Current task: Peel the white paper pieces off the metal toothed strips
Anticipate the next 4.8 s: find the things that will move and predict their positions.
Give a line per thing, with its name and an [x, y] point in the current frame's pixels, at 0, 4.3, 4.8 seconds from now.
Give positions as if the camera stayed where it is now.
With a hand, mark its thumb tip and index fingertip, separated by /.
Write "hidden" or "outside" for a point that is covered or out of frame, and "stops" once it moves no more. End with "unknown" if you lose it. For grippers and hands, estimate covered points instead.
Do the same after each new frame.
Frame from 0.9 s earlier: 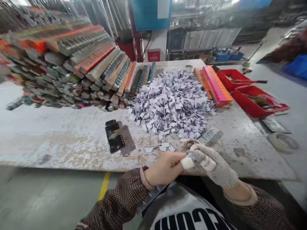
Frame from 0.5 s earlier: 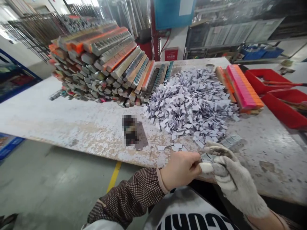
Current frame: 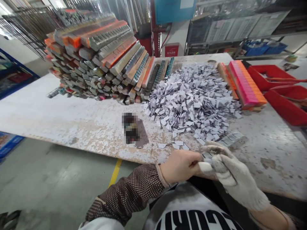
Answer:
left hand: [199, 166]/[192, 169] [198, 171]/[188, 173] [201, 178]/[193, 163]

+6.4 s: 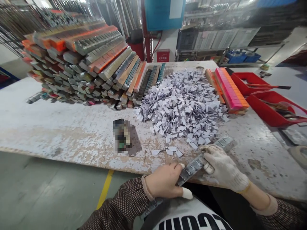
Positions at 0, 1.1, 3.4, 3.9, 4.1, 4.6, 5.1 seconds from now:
long grey metal toothed strip: [188, 171] [189, 175] [195, 169] [196, 171] [195, 170] [190, 169] [192, 168]
left hand: [190, 193]/[183, 171] [176, 142]/[175, 139] [195, 177]/[187, 182] [198, 182]/[193, 184] [198, 184]/[193, 171] [183, 185]/[187, 172] [181, 183]/[188, 172]

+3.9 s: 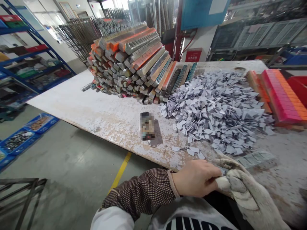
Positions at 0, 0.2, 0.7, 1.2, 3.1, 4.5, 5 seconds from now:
long grey metal toothed strip: [220, 174] [218, 173] [211, 172] [214, 172] [234, 171] [216, 172] [221, 169]
left hand: [220, 184]/[215, 184] [220, 187]/[216, 174] [201, 184]/[208, 174] [199, 182]/[209, 174] [238, 186]/[225, 186] [225, 157]/[223, 152] [233, 139]/[236, 138]

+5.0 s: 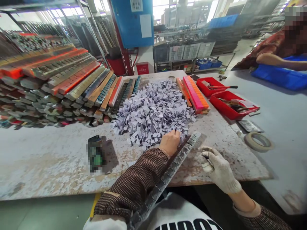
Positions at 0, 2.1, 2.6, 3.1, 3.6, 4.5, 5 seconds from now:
left hand: [175, 138]/[177, 136] [179, 185]/[169, 192] [176, 193]/[173, 171] [169, 187]/[173, 172] [172, 189]/[169, 173] [174, 184]/[175, 187] [182, 189]/[171, 185]

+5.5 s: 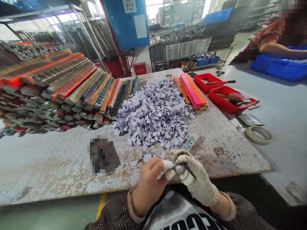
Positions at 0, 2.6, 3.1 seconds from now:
small white paper piece: [175, 167] [198, 139] hidden
left hand: [170, 171]/[171, 170] [171, 185]/[166, 167] [168, 188]/[169, 170]
right hand: [184, 157]/[176, 160] [200, 142]/[201, 142] [192, 141]/[191, 141]

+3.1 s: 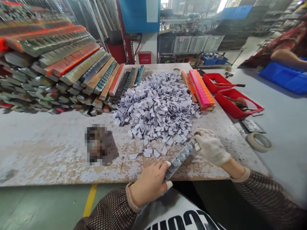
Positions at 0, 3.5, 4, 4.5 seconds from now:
long grey metal toothed strip: [174, 166] [167, 180] [173, 171] [173, 168]
left hand: [168, 184]/[169, 167] [187, 200]/[170, 200] [178, 182]/[171, 187] [165, 197]/[166, 173]

